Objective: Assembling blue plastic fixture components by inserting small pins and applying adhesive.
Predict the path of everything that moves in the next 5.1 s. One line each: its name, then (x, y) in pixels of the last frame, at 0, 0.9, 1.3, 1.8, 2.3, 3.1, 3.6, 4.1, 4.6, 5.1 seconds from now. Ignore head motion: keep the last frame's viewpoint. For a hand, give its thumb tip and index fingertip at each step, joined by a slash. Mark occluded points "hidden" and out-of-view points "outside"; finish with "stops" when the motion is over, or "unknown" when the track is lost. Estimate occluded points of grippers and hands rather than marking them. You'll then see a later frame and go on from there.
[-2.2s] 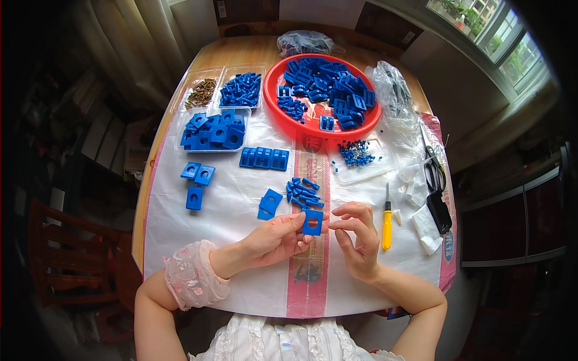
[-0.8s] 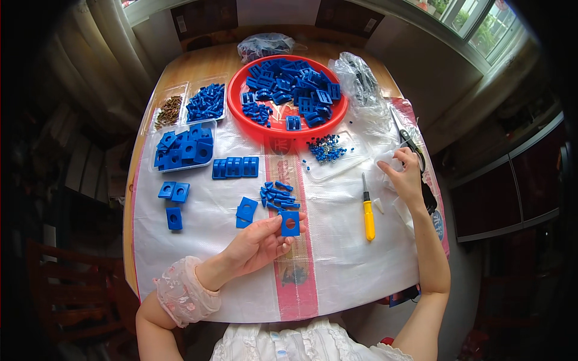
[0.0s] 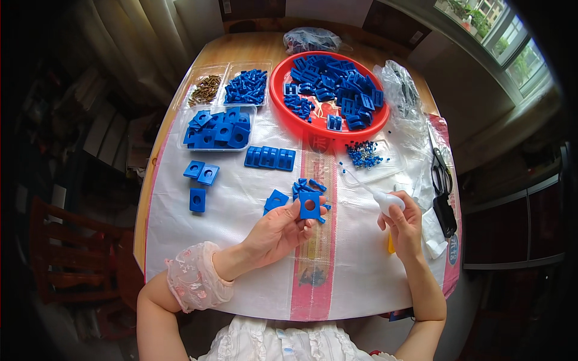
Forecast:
right hand: (391, 205)/(384, 201) (398, 208)/(394, 207) stops

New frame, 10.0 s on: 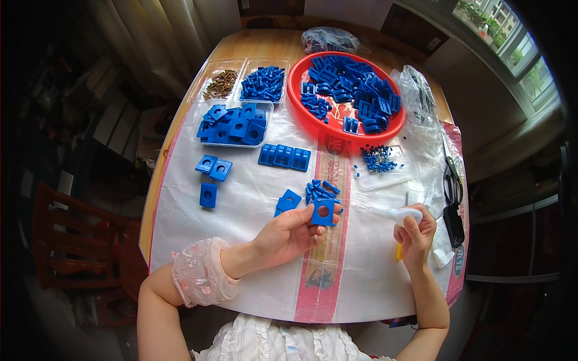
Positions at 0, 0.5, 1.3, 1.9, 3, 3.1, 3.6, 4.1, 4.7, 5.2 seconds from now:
left hand: (311, 199)/(337, 206) (312, 203)/(337, 207) (312, 203)/(337, 206) (311, 200)/(337, 206) (304, 196)/(326, 201) stops

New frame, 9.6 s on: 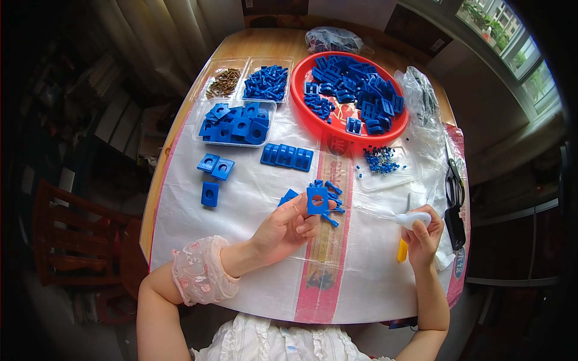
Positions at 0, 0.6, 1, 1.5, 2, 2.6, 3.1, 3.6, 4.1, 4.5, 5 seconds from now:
white glue bottle with thin nozzle: (414, 219) (411, 221) (405, 224) (404, 224) (404, 223) (405, 224) (404, 223) (404, 223) (406, 222) (427, 210) (457, 194)
right hand: (417, 222)/(411, 219) (417, 222)/(408, 221) (410, 226)/(403, 223) (409, 227)/(402, 223) (409, 226)/(402, 224) (408, 225)/(402, 223) (409, 225)/(402, 223) (407, 225)/(402, 223) (410, 223)/(403, 222) (437, 208)/(424, 201) (455, 196)/(456, 188)

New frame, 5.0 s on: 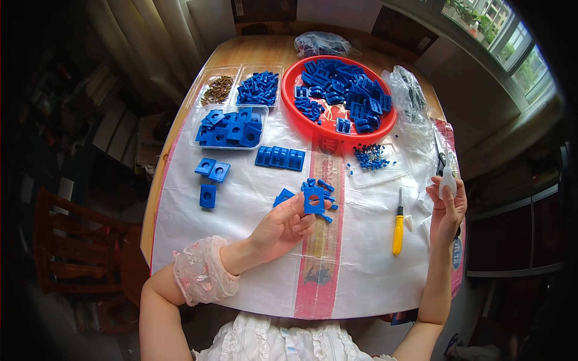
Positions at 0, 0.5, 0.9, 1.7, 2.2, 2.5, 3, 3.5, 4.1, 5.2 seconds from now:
blue plastic plate with round hole: (313, 200) (312, 201) (312, 201) (313, 201) (314, 201) (316, 205) (313, 200) (314, 201) (315, 204) (343, 189)
white glue bottle with thin nozzle: (447, 185) (440, 178) (431, 179) (434, 187) (439, 177) stops
left hand: (302, 193)/(322, 195) (300, 192)/(320, 200) (300, 191)/(320, 200) (302, 192)/(322, 199) (302, 193)/(324, 196) (302, 196)/(326, 200) (296, 194)/(321, 200) (297, 194)/(320, 197) (298, 194)/(319, 199) (268, 157)/(276, 157)
right hand: (445, 187)/(446, 179) (437, 179)/(440, 172) (422, 180)/(430, 178) (424, 185)/(439, 178) (374, 236)/(384, 193) (332, 240)/(337, 183) (312, 226)/(305, 182) (314, 223)/(307, 182) (314, 222)/(307, 186) (336, 210)/(334, 170)

